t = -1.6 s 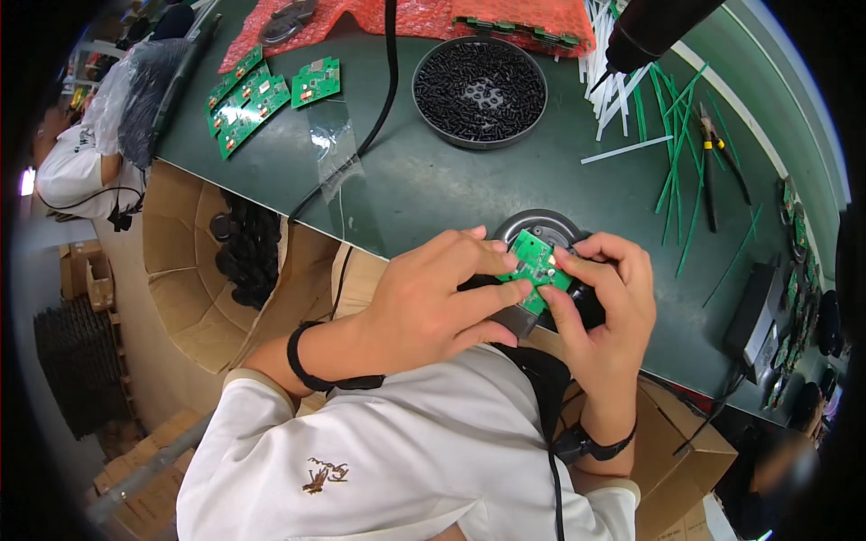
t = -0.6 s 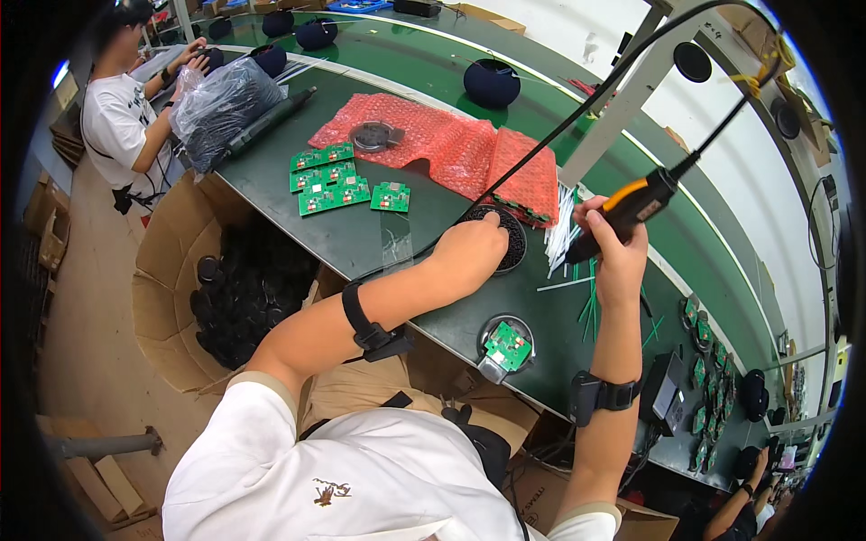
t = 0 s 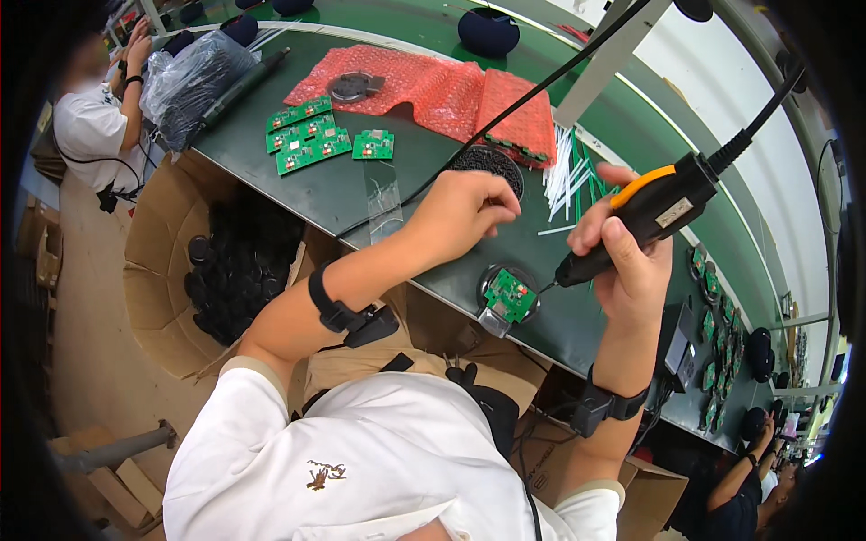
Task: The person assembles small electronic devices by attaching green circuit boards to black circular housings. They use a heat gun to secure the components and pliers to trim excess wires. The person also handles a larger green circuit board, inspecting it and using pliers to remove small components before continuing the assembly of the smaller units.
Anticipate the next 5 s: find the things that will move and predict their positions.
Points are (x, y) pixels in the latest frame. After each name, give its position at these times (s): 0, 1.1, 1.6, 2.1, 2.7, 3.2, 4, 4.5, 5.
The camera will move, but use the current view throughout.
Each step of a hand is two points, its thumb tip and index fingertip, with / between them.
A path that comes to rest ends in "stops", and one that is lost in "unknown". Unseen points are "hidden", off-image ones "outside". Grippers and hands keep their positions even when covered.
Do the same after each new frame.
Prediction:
green circuit board in round black housing: (507, 296) (512, 298) (513, 298) (513, 299) (514, 298) (512, 297) (507, 298) (706, 351) hidden
black and orange electric screwdriver: (647, 214) (647, 241) (638, 240) (639, 240) (626, 229) (625, 229) (633, 199) (597, 80) (597, 80)
left hand: (506, 216)/(507, 211) (497, 285)/(499, 274) (497, 289)/(505, 275) (508, 295)/(518, 271) (505, 298)/(519, 263) (507, 298)/(521, 261) (498, 294)/(513, 256) (502, 294)/(514, 271) (494, 284)/(503, 279)
right hand: (606, 213)/(605, 183) (624, 209)/(622, 192) (609, 208)/(609, 188) (594, 207)/(604, 191) (571, 200)/(583, 187) (560, 203)/(574, 198) (599, 206)/(611, 194) (721, 373)/(711, 370) (727, 396)/(726, 401)

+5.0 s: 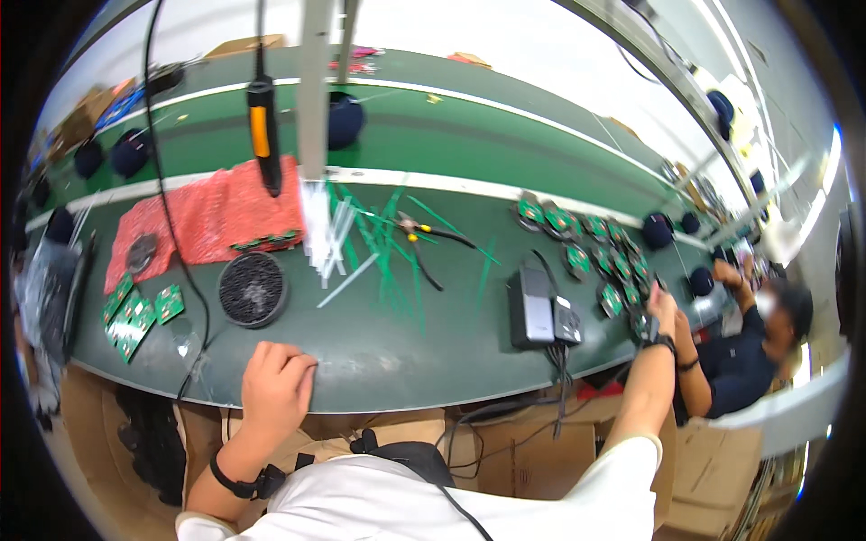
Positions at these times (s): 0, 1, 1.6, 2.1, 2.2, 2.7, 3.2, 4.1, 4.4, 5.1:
round navy speaker shell: (341, 119) (394, 121) (361, 321) (334, 320) (335, 323) (333, 335) (332, 334) (334, 337) (335, 335) (528, 165)
black and yellow cutting pliers: (419, 234) (419, 234) (419, 234) (419, 234) (419, 234) (475, 211) (418, 362) (431, 299) (427, 305) (427, 305)
white zip tie tail: hidden (440, 116) (387, 317) (414, 313) (394, 301) (430, 312) (431, 312) hidden hidden hidden
left hand: (309, 371)/(310, 365) (317, 372)/(314, 365) (350, 366)/(342, 342) (375, 361)/(365, 328) (374, 365)/(366, 330) (373, 367)/(370, 326) (374, 368)/(371, 325) (322, 226)/(314, 230) (318, 238)/(308, 236) (295, 367)/(293, 357)
right hand: (654, 291)/(656, 295) (384, 143)/(391, 118) (390, 349)/(375, 322) (392, 326)/(395, 318) (430, 289)/(437, 273) (484, 225)/(473, 222) (422, 386)/(418, 349) (423, 317)/(441, 288) (365, 394)/(359, 348) (528, 184)/(553, 170)

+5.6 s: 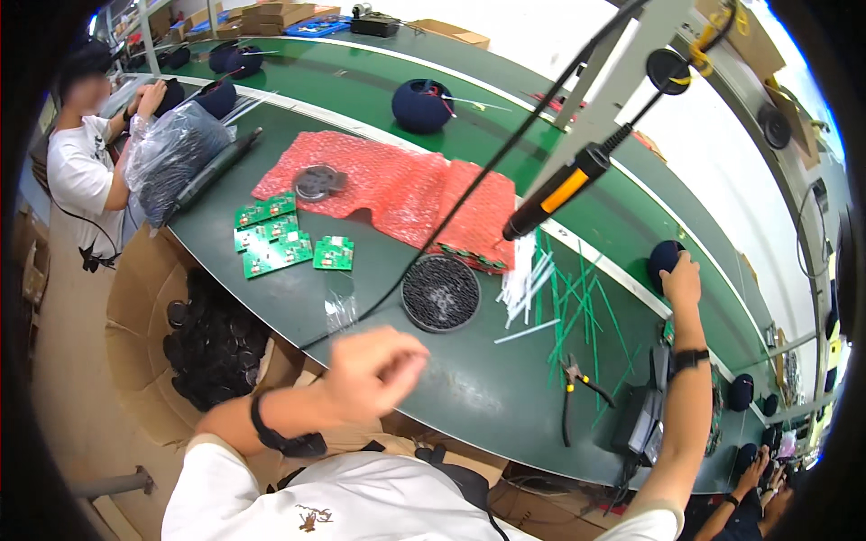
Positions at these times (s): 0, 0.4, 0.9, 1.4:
round navy speaker shell: (422, 104) (435, 111) (420, 91) (456, 386)
black and yellow cutting pliers: (575, 381) (575, 381) (575, 378) (645, 410)
left hand: (417, 357)/(424, 354) (433, 109)/(438, 92) (413, 113)/(412, 71) (432, 446)/(477, 408)
right hand: (663, 272)/(680, 259) (614, 388)/(628, 386) (559, 405)/(575, 409) (648, 432)/(623, 446)

